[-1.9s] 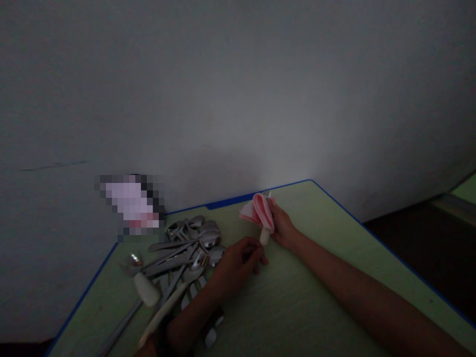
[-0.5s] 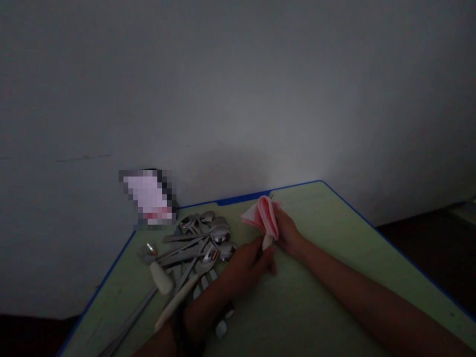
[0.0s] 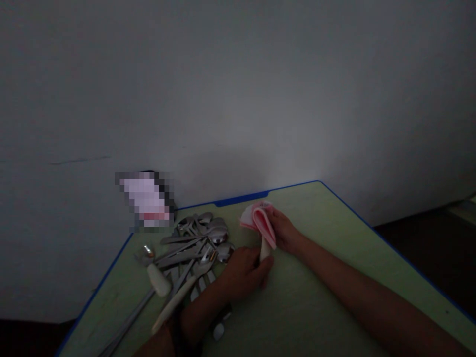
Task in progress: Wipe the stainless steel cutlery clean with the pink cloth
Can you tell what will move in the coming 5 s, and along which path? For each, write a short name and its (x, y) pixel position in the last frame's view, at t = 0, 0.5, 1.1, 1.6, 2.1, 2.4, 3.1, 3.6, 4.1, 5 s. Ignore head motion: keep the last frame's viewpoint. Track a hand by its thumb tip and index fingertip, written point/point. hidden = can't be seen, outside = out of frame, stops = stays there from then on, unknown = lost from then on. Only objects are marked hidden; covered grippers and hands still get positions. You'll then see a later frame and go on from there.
pink and white striped cloth: (259, 220) (260, 213) (260, 216) (260, 217) (259, 218) (258, 218) (257, 219) (254, 216) (260, 212) (259, 208)
steel fork with cream handle: (266, 238) (267, 234) (267, 235) (269, 235) (269, 236) (269, 236) (268, 236) (261, 228) (261, 227) (259, 224)
left hand: (272, 258)/(264, 286) (270, 250)/(261, 282) (271, 250)/(268, 282) (272, 261)/(279, 278) (275, 258)/(277, 276) (278, 264)/(269, 284) (274, 257)/(275, 275) (268, 247)/(266, 271) (261, 239)/(263, 258) (254, 233)/(260, 250)
right hand: (262, 211)/(259, 212) (270, 202)/(260, 206) (265, 206)/(258, 208) (265, 206)/(257, 210) (264, 206)/(258, 212) (263, 206)/(259, 212) (265, 206)/(259, 213) (265, 209)/(256, 208) (267, 204)/(259, 210) (264, 208)/(260, 212)

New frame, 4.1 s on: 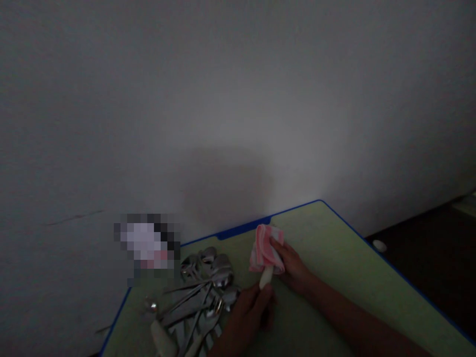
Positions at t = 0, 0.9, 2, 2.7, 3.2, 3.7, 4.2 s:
pink and white striped cloth: (266, 249) (264, 243) (257, 238) (259, 232) (268, 229) (270, 230) (264, 231)
steel fork with cream handle: (269, 267) (266, 262) (265, 258) (262, 253) (263, 251) (265, 244) (261, 248)
left hand: (269, 284)/(273, 303) (262, 277)/(270, 294) (274, 280)/(270, 289) (262, 268)/(266, 276) (261, 262)/(257, 275) (256, 258)/(254, 275) (262, 264)/(259, 277)
right hand: (273, 241)/(265, 244) (269, 244)/(265, 247) (259, 235)/(255, 237) (262, 233)/(261, 231) (274, 222)/(264, 223) (280, 219)/(269, 222) (268, 225)/(262, 223)

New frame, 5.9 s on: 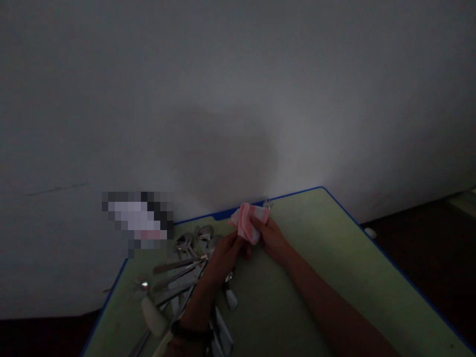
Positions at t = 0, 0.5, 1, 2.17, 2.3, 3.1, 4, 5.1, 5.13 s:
pink and white striped cloth: (248, 221) (249, 219) (247, 220) (258, 213) (257, 214) (260, 212) (253, 214) (260, 210) (260, 209)
left hand: (248, 234)/(250, 250) (250, 234)/(251, 252) (251, 234)/(251, 255) (251, 236)/(255, 253) (246, 233)/(255, 251) (256, 245)/(257, 245) (253, 238)/(253, 254) stops
right hand: (254, 218)/(248, 216) (254, 218)/(247, 216) (254, 217)/(247, 217) (269, 206)/(257, 204) (267, 207)/(257, 205) (271, 205)/(259, 205) (260, 213)/(256, 211) (266, 207)/(260, 209) (266, 208)/(259, 210)

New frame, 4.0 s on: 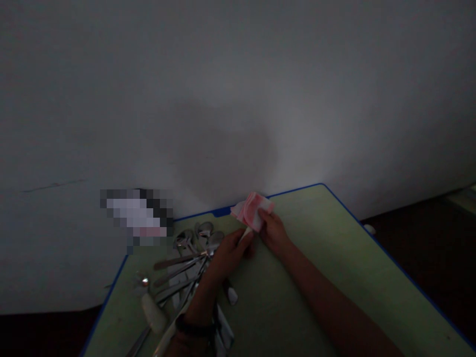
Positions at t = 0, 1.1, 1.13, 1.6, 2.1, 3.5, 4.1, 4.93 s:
pink and white striped cloth: (253, 210) (260, 206) (260, 206) (256, 207) (246, 207) (260, 227) (268, 225) (241, 199)
steel fork with cream handle: (250, 228) (254, 228) (254, 227) (255, 230) (243, 236) (198, 250) (202, 254) (151, 236)
left hand: (253, 234)/(253, 250) (255, 237)/(257, 243) (255, 237)/(256, 243) (255, 238)/(256, 246) (247, 251)/(244, 262) (191, 267)/(200, 263) (191, 276)/(197, 268) (138, 257)/(153, 259)
right hand: (260, 209)/(256, 208) (266, 204)/(259, 206) (266, 204)/(259, 206) (262, 208)/(257, 210) (270, 194)/(254, 197) (257, 222)/(267, 229) (262, 221)/(270, 220) (259, 191)/(249, 184)

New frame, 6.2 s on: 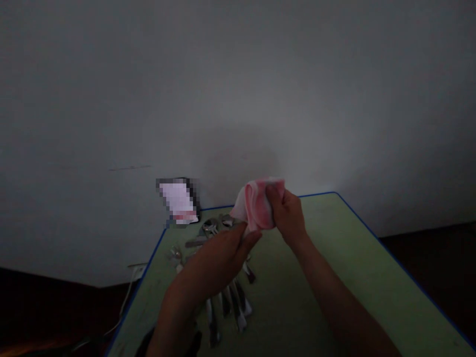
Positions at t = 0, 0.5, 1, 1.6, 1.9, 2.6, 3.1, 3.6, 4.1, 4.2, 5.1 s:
pink and white striped cloth: (257, 203) (257, 203) (263, 198) (256, 202) (260, 201) (263, 197) (260, 194) (262, 188) (259, 186) (258, 186) (249, 194)
steel fork with cream handle: (251, 220) (249, 219) (257, 213) (262, 210) (265, 214) (267, 220) (263, 214) (264, 214) (257, 211) (256, 213) (253, 202)
left hand: (259, 236)/(254, 244) (246, 235)/(247, 239) (267, 236)/(261, 242) (270, 237)/(266, 253) (272, 238)/(268, 247) (270, 237)/(266, 249) (267, 227)/(264, 240) (269, 230)/(265, 242) (262, 222)/(260, 235) (262, 222)/(260, 231) (250, 231)/(243, 248)
right hand: (268, 190)/(267, 205) (268, 192)/(263, 197) (279, 184)/(270, 197) (273, 188)/(261, 195) (277, 185)/(267, 208) (279, 184)/(269, 196) (274, 184)/(269, 199) (270, 188)/(266, 195) (274, 186)/(262, 200) (269, 188)/(257, 199) (261, 191)/(251, 193)

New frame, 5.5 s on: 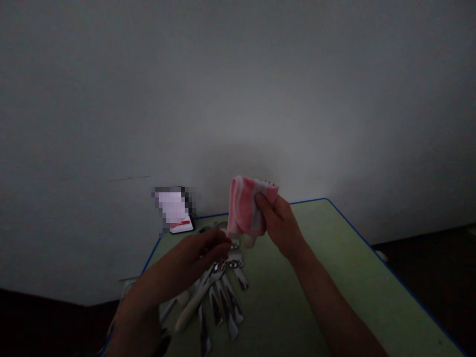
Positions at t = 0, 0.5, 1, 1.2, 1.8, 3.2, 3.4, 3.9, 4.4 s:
pink and white striped cloth: (250, 205) (252, 199) (258, 241) (259, 255) (262, 263) (263, 262) (267, 265) (269, 276) (273, 266)
steel fork with cream handle: (257, 215) (260, 205) (265, 222) (260, 231) (255, 239) (256, 237) (253, 236) (258, 242) (250, 239)
left hand: (230, 248)/(233, 251) (250, 239)/(246, 252) (228, 223)/(226, 215) (238, 227)/(239, 225) (246, 238)/(246, 239) (251, 234)/(248, 246) (233, 226)/(234, 240) (256, 235)/(249, 256) (222, 224)/(216, 249)
right hand: (259, 197)/(252, 202) (262, 193)/(252, 204) (259, 232)/(256, 236) (261, 244)/(260, 247) (257, 245)/(259, 249) (255, 245)/(252, 248) (260, 251)/(257, 253) (254, 253)/(255, 261) (260, 256)/(257, 255)

